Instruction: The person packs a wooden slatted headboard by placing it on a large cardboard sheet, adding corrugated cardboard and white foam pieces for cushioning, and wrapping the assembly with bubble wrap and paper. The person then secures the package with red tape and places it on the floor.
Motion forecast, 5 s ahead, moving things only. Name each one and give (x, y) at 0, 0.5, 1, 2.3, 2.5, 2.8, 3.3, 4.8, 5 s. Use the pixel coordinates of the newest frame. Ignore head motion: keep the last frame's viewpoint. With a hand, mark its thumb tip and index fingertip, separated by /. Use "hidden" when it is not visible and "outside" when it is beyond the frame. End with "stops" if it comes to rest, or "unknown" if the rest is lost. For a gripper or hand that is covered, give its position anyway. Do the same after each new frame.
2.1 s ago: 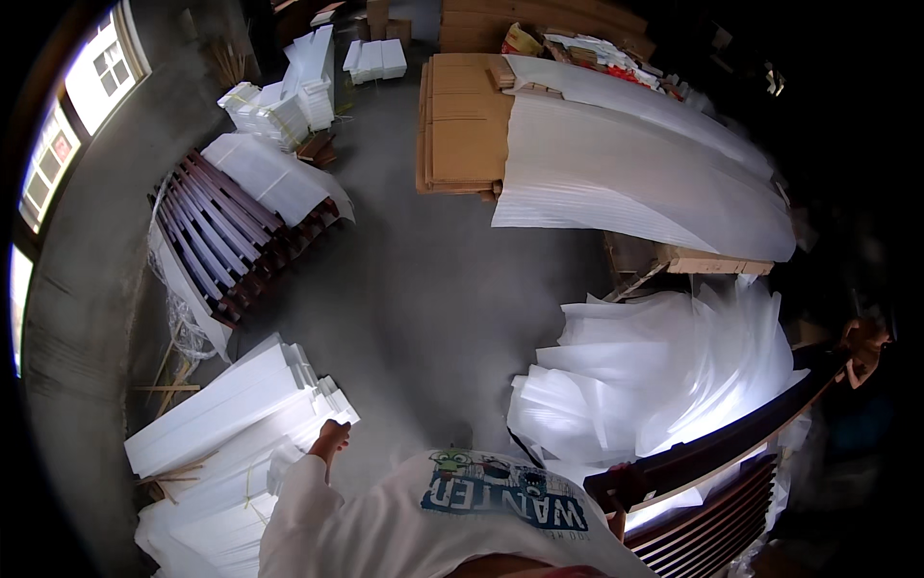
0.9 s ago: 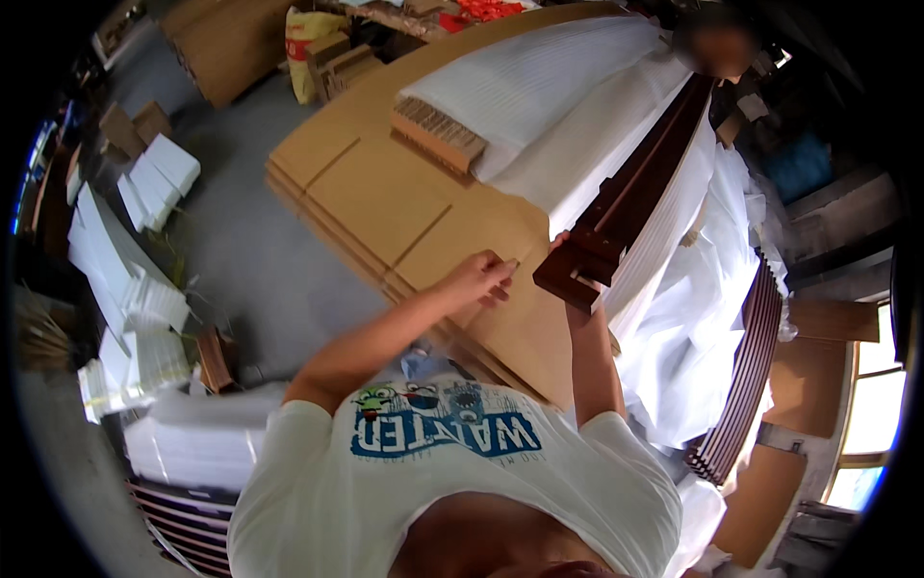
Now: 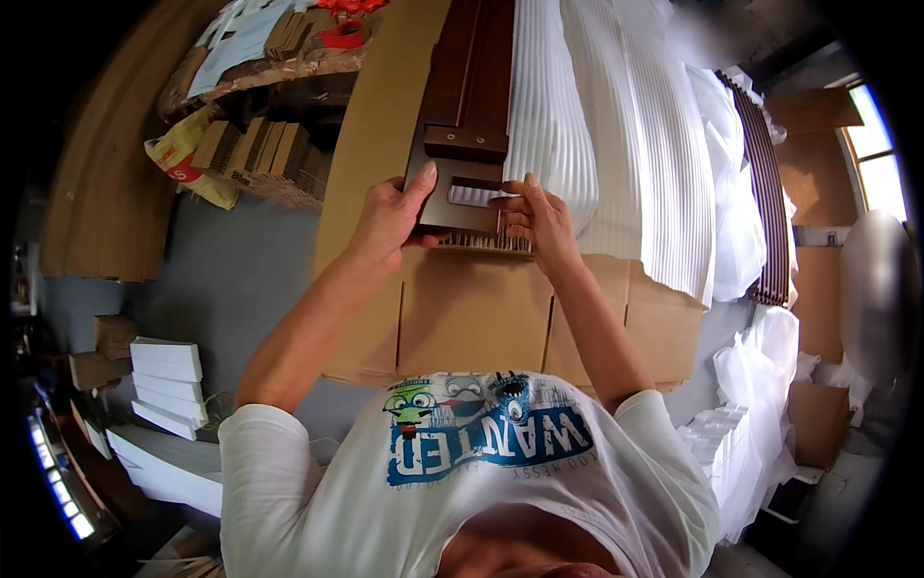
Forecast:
long dark wooden rail: (469, 94) (465, 114) (461, 136) (476, 94) stops
left hand: (437, 166)/(441, 197) (435, 184)/(435, 207) (425, 181)/(434, 203) (671, 301)/(670, 281) (631, 323)/(615, 301) (629, 298)/(622, 278) (645, 269)/(638, 269) stops
right hand: (519, 179)/(504, 186) (471, 212)/(477, 203) (477, 290)/(475, 290) (691, 413)/(688, 414) (704, 391)/(700, 392) (723, 316)/(718, 311) (574, 117)/(558, 96) (510, 69)/(478, 49) (514, 64)/(478, 47)

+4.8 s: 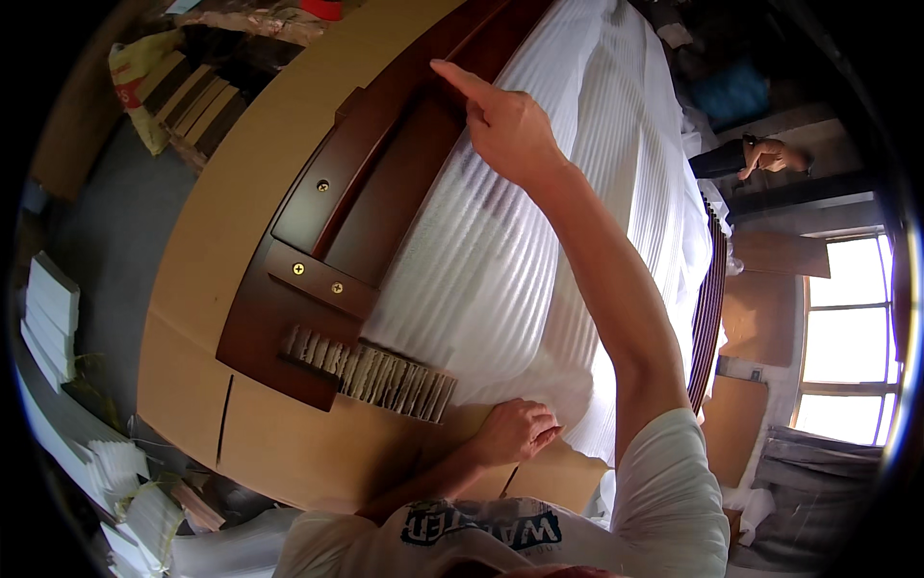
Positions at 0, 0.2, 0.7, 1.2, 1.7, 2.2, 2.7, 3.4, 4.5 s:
long dark wooden rail: hidden hidden hidden hidden hidden hidden (726, 382) (682, 391) (752, 373)
left hand: (558, 433)/(551, 428) (558, 432)/(551, 428) (555, 427)/(544, 427) (552, 418)/(533, 425) (518, 485)/(513, 474) (518, 461)/(506, 449) (674, 440)/(666, 433) (647, 437)/(641, 439) (705, 428)/(704, 434)
right hand: (482, 111)/(447, 64) (492, 107)/(453, 62) (499, 150)/(489, 96) (530, 178)/(491, 119) (657, 462)/(654, 462) (648, 493)/(643, 495) (659, 475)/(657, 476) (649, 419)/(643, 419) (699, 447)/(692, 443)

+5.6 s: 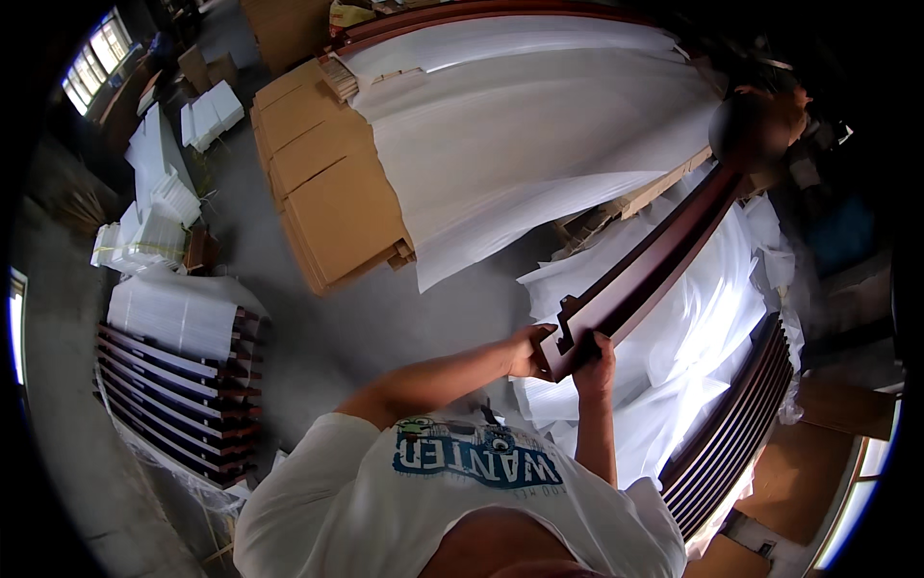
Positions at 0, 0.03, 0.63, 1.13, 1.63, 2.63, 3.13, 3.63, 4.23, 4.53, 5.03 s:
long dark wooden rail: (484, 12) (484, 12) (484, 12) (484, 12) (484, 12) (463, 54) (444, 77) (436, 57) (444, 44) (455, 47) (474, 40)
long dark wooden rail: (664, 253) (662, 242) (568, 72) (470, 38) (404, 29) (397, 16) (373, 23) (379, 13) stops
large ribbed foam wrap sheet: (527, 130) (527, 130) (527, 130) (527, 130) (527, 130) (527, 130) (527, 130) (527, 130) (548, 185) (555, 156) outside
left hand: (556, 328)/(570, 341) (543, 320)/(558, 338) (212, 231)/(217, 239) (364, 82)/(379, 93) (356, 69)/(363, 76) (343, 52)/(356, 41) (345, 51)/(356, 40) (329, 73)/(343, 61) (335, 73)/(344, 61) (338, 75)/(344, 64) (324, 37)/(347, 34)
right hand: (600, 334)/(586, 316) (596, 322)/(583, 306) (511, 151)/(521, 125) (425, 59)/(428, 63) (386, 54)/(392, 64) (368, 66)/(390, 73) (357, 63)/(383, 78) (374, 134)/(377, 151) (499, 255)/(511, 258) (509, 97)/(541, 109) outside

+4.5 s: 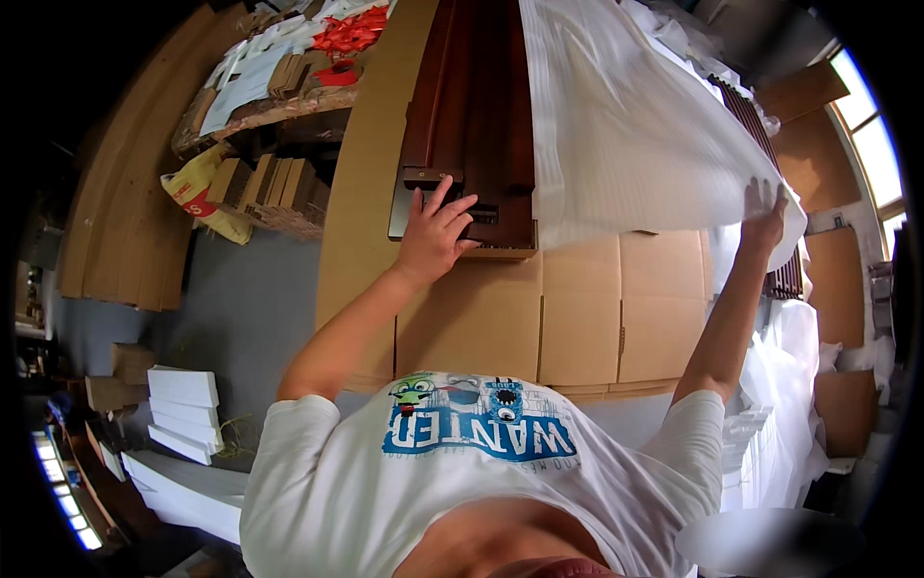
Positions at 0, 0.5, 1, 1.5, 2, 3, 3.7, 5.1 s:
long dark wooden rail: (435, 90) (421, 70) hidden hidden hidden hidden hidden hidden
large ribbed foam wrap sheet: (635, 137) outside (317, 134) (253, 223) stops
long white foam strip: hidden hidden hidden (197, 376) (197, 376) (197, 376) (177, 414) (375, 542)
small brown wooden boards: (370, 509) (370, 509) (370, 509) (370, 509) (370, 509) (370, 509) (372, 510) (361, 563)
left hand: (472, 245)/(466, 223) (427, 214)/(422, 177) (343, 237)/(326, 227) (316, 423)/(322, 426) (290, 481)/(298, 481) (299, 437)/(306, 431) (373, 497)/(374, 485) (354, 544)/(361, 539)
right hand: (785, 199)/(776, 182) (458, 36)/(466, 34) (380, 233)/(383, 231) (416, 228)/(422, 222) (236, 347)/(247, 343) (215, 417)/(230, 409) (213, 450)/(219, 448) (323, 551)/(326, 555)

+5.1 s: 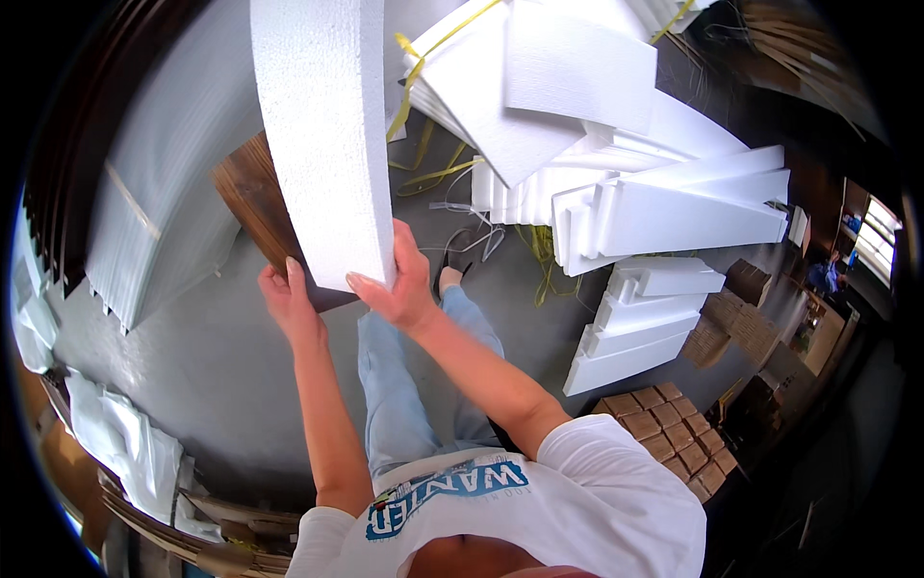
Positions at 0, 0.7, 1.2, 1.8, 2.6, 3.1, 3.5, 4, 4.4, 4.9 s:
long white foam strip: (325, 130) (698, 154) (741, 209) (678, 448) outside hidden hidden outside outside outside
small brown wooden boards: (267, 210) (562, 54) (495, 114) (535, 157) outside hidden hidden hidden hidden hidden
rectangular white foam sheet: (580, 68) (593, 101) (669, 119) (621, 400) outside outside outside outside stops
left hand: (294, 256)/(286, 254) (511, 23)/(482, 24) (432, 138)/(428, 150) (476, 150)/(470, 147) outside outside (245, 577)/outside outside outside outside
right hand: (361, 275)/(377, 219) (639, 125)/(625, 119) (720, 194)/(713, 187) (630, 458)/(629, 440) outside outside/(154, 571) outside/(179, 575) outside outside outside

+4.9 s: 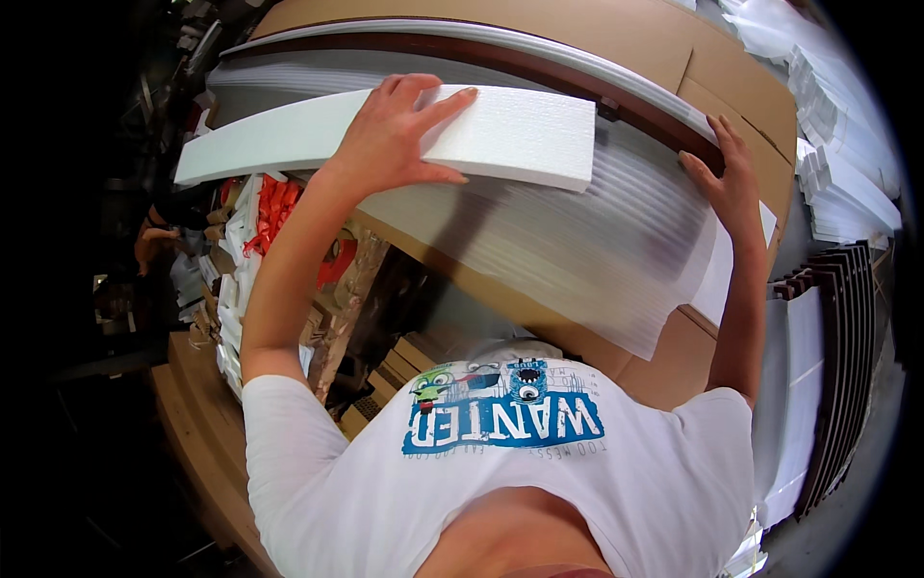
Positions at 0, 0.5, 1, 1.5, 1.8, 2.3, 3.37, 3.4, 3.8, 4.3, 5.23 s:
long white foam strip: (383, 133) (471, 85) (491, 97) (533, 112) (528, 108) (499, 100) (259, 158) stops
red packet with ribbon: hidden hidden hidden hidden hidden hidden hidden hidden (319, 215) (291, 249) (339, 279)
left hand: (455, 172)/(476, 96) (501, 130)/(539, 75) (521, 136)/(553, 92) (561, 151)/(593, 123) (560, 146)/(594, 123) (549, 112)/(557, 84) (375, 337)/(372, 330) (372, 342)/(370, 335) (325, 365)/(323, 362) (311, 318)/(296, 327) (324, 300)/(306, 320)
right hand: (691, 150)/(713, 116) (694, 152)/(704, 125) (696, 151)/(715, 131) (700, 149)/(718, 137) (699, 146)/(716, 133) (702, 159)/(713, 138) (319, 243)/(316, 237) (313, 245)/(313, 239) (327, 223)/(333, 212) (279, 241)/(287, 241) (312, 294)/(325, 290)

